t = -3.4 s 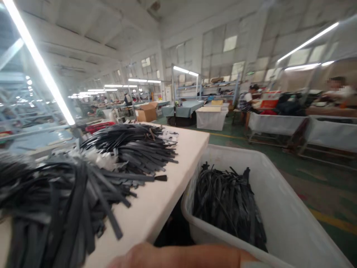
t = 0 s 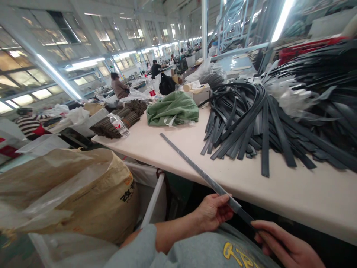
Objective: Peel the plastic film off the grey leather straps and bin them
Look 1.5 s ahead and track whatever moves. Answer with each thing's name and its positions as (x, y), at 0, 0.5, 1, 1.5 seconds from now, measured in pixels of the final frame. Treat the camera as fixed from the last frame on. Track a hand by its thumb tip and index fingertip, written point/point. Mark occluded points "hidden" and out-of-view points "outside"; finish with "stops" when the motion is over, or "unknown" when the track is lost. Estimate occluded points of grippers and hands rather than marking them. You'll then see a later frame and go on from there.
grey leather strap: (233, 204) (224, 188) (210, 196) (306, 267)
clear plastic film sleeve: (201, 172) (204, 168) (210, 196) (306, 267)
left hand: (229, 196)/(229, 198) (236, 201)/(240, 202) (187, 139)/(190, 137) (287, 225)/(288, 223)

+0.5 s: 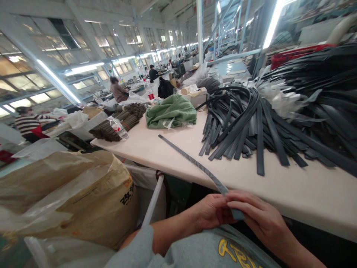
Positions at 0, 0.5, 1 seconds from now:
grey leather strap: (221, 187) (208, 195) (297, 258)
clear plastic film sleeve: (202, 168) (208, 195) (297, 258)
left hand: (232, 199)/(237, 200) (185, 140)/(188, 138) (280, 220)/(282, 219)
right hand: (243, 212)/(231, 207) (268, 236)/(258, 240) outside/(348, 205)

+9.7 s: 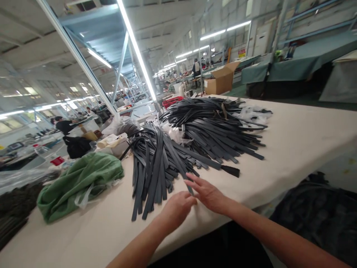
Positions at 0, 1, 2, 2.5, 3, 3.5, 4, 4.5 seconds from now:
grey leather strap: (178, 165) (195, 181) (199, 194) (219, 207) (223, 206) outside (231, 259) outside
clear plastic film sleeve: hidden (182, 145) (187, 175) (184, 180) (194, 180) (176, 175) (200, 194) (170, 210)
left hand: (188, 201)/(196, 206) (182, 150)/(184, 151) (207, 226)/(208, 226) (195, 198)/(193, 204) (204, 200)/(207, 207) (183, 199)/(183, 202) (229, 256)/(235, 257) (177, 243)/(183, 236)
right hand: (195, 193)/(185, 184) (200, 180)/(197, 188) (197, 207)/(198, 213) (226, 235)/(230, 251) (216, 228)/(219, 240) outside outside outside

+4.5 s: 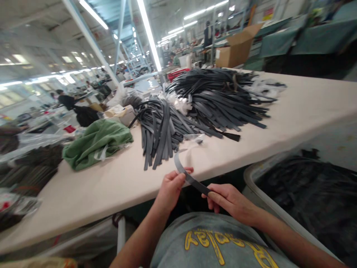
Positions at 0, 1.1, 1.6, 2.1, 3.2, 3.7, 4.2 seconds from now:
grey leather strap: (198, 185) (166, 191) (174, 195) (183, 192) (233, 188) (241, 205) (260, 192)
clear plastic film sleeve: (182, 153) (140, 185) (148, 186) (167, 186) (233, 188) (241, 205) (260, 192)
left hand: (187, 171)/(191, 170) (167, 190)/(170, 190) (180, 196)/(184, 193) (181, 190)/(185, 188) (225, 178)/(229, 182) (239, 187)/(236, 189) (253, 207)/(247, 215)
right hand: (208, 192)/(206, 201) (182, 198)/(191, 204) (192, 203)/(199, 209) unknown

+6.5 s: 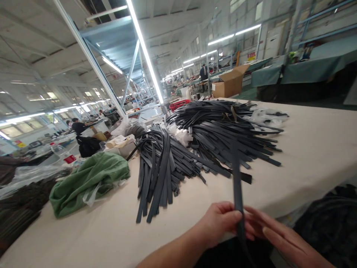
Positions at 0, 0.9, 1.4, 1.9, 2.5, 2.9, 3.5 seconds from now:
grey leather strap: (239, 201) (261, 182) (261, 182) outside (241, 264) (231, 250) (230, 254)
clear plastic film sleeve: hidden (181, 136) (179, 171) (191, 183) (193, 185) (195, 180) (208, 214)
left hand: (240, 211)/(243, 215) (182, 137)/(181, 137) (182, 185)/(179, 190) (201, 206)/(203, 212) (207, 211)/(205, 214) (218, 225)/(213, 228) (235, 267)/outside
right hand: (251, 215)/(238, 205) (253, 173)/(250, 174) (253, 172)/(248, 174) outside outside (234, 261)/outside outside

